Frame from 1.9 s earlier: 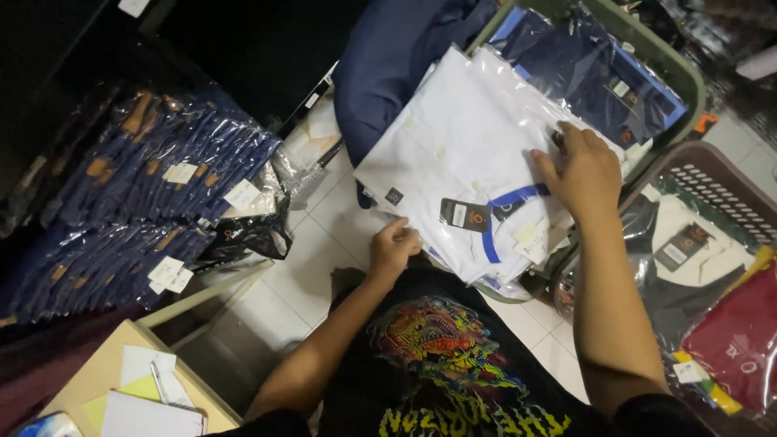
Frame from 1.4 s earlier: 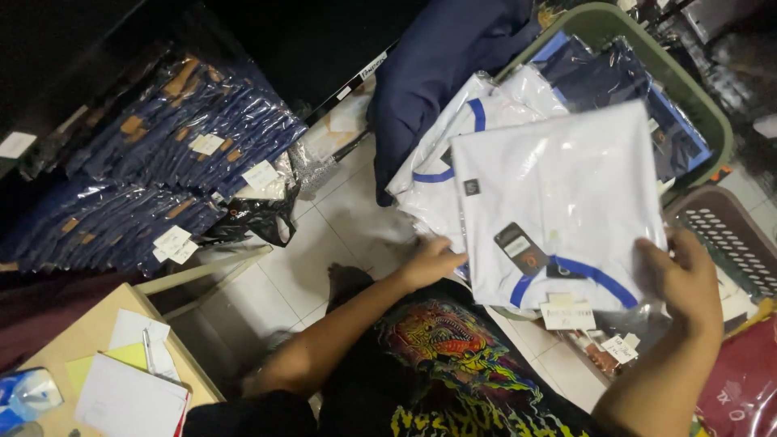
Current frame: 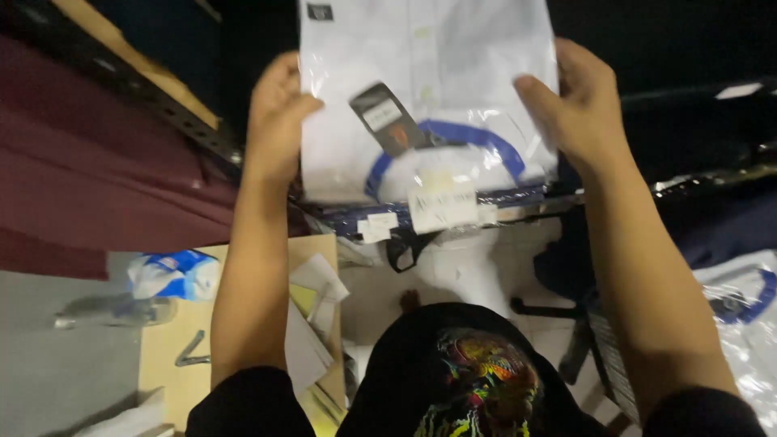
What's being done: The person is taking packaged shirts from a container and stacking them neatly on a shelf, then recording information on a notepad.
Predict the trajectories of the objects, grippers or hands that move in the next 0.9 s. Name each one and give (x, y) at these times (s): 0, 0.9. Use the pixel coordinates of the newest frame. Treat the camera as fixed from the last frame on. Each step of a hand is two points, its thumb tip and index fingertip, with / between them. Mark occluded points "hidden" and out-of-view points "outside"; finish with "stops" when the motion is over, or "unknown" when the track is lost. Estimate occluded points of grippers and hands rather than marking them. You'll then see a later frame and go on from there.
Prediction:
packaged white shirt with blue collar and paper label: (425, 91) (333, 39)
left hand: (319, 106)/(319, 63) (291, 94)/(284, 85)
right hand: (525, 81)/(516, 59) (390, 51)/(398, 30)

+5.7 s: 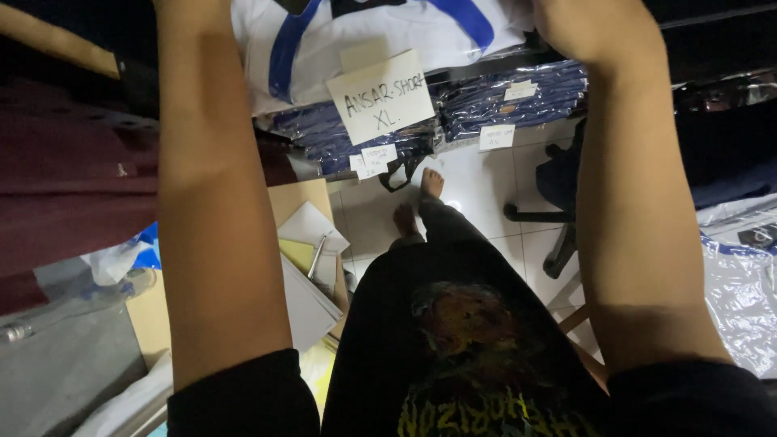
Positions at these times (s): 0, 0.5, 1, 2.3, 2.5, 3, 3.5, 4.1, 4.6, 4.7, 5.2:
packaged white shirt with blue collar and paper label: hidden (371, 0) outside outside stops
packaged white shirt with blue collar: (743, 291) (743, 291) (743, 291) (743, 291) (743, 291) (746, 280) (733, 277) (697, 305) (731, 315) (729, 310) (729, 297)

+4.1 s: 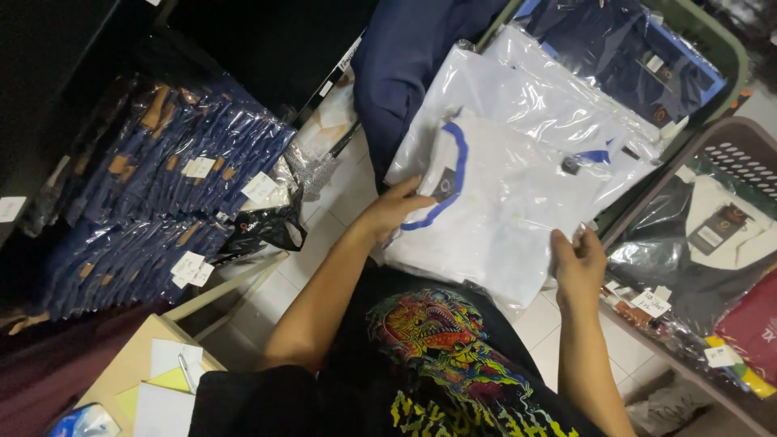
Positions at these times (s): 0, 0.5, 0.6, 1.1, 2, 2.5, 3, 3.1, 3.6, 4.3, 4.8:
packaged white shirt with blue collar: (495, 209) (507, 206) (499, 203) (480, 197) (325, 199) (138, 235) outside outside outside outside outside
left hand: (436, 203)/(437, 181) (457, 236)/(442, 185) (463, 240)/(443, 188) (422, 243)/(417, 214) (250, 277)/(260, 255) (77, 380)/(67, 352) outside outside outside outside outside
right hand: (556, 236)/(565, 232) (549, 231)/(550, 224) (537, 227)/(543, 215) (497, 214)/(512, 197) (295, 236)/(293, 186) (28, 294)/outside outside outside outside outside outside

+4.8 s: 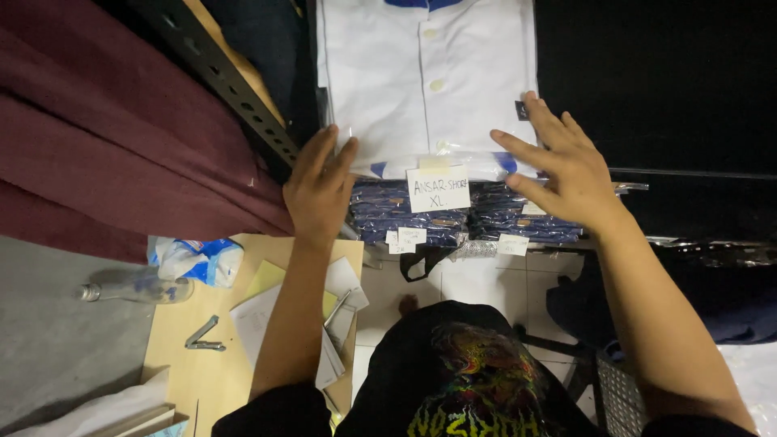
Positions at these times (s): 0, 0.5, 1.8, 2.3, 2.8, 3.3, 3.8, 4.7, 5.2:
packaged white shirt with blue collar and hang tag: (753, 388) (753, 388) (753, 388) (753, 388) (753, 388) outside outside (630, 366) (587, 312)
left hand: (345, 159)/(355, 144) (373, 180)/(358, 128) (344, 173)/(347, 150) (505, 333)/(504, 319) (670, 382)/(673, 375) (696, 372)/(700, 352) (677, 397)/(674, 388) (556, 313)/(569, 314) (520, 286)/(550, 286)
right hand: (504, 180)/(495, 136) (490, 175)/(497, 144) (521, 167)/(522, 155) (552, 369)/(546, 365) outside outside outside outside (739, 426)/(706, 390)

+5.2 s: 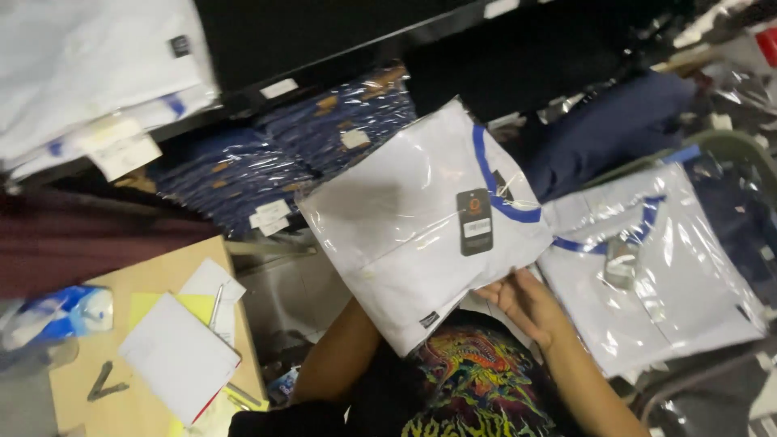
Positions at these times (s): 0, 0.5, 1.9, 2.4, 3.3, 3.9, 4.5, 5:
packaged white shirt with blue collar and hang tag: (425, 218) (376, 196) (398, 228) (397, 203) (144, 51) (155, 50) (145, 47) (144, 49)
left hand: (339, 220)/(372, 209) (237, 232)/(283, 215) (291, 222)/(334, 233) (269, 283)/(295, 270) outside outside (8, 77)/outside (6, 81)/outside
right hand: (522, 267)/(497, 247) (453, 208)/(450, 189) (261, 226)/(281, 175) (424, 221)/(420, 214) (110, 18)/outside (117, 14)/outside (117, 7)/outside (124, 19)/(126, 4)

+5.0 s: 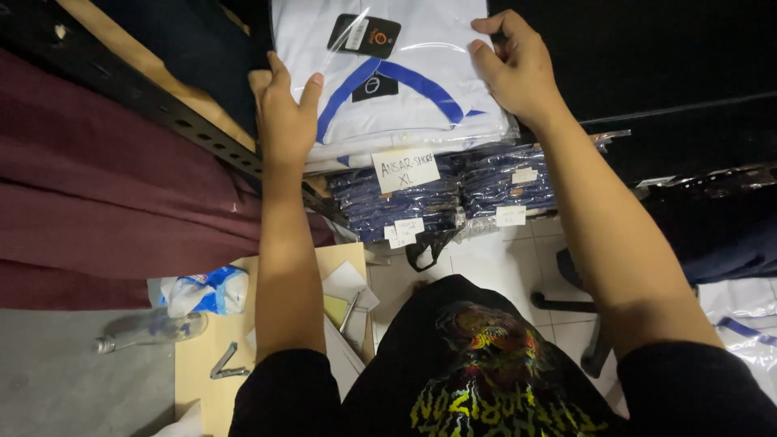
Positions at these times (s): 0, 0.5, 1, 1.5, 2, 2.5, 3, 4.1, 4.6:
packaged white shirt with blue collar and hang tag: (386, 61) (386, 65) (388, 67) (385, 72) (363, 73) (313, 75) stops
packaged white shirt with blue collar and hang tag: (747, 340) (747, 340) (747, 340) (747, 340) (747, 340) (747, 340) outside outside outside
left hand: (317, 79)/(269, 55) (312, 89)/(268, 69) (367, 131)/(343, 85) (354, 149)/(340, 110) (368, 197)/(332, 160) (518, 270)/(510, 263) (743, 343)/(743, 328) (748, 342)/(749, 347) (587, 315)/(588, 279)
right hand: (477, 47)/(477, 33) (489, 39)/(474, 25) (514, 26)/(495, 39) (493, 37)/(490, 34) (591, 70)/(581, 80) (706, 395)/(701, 390) outside outside (761, 337)/(765, 314)

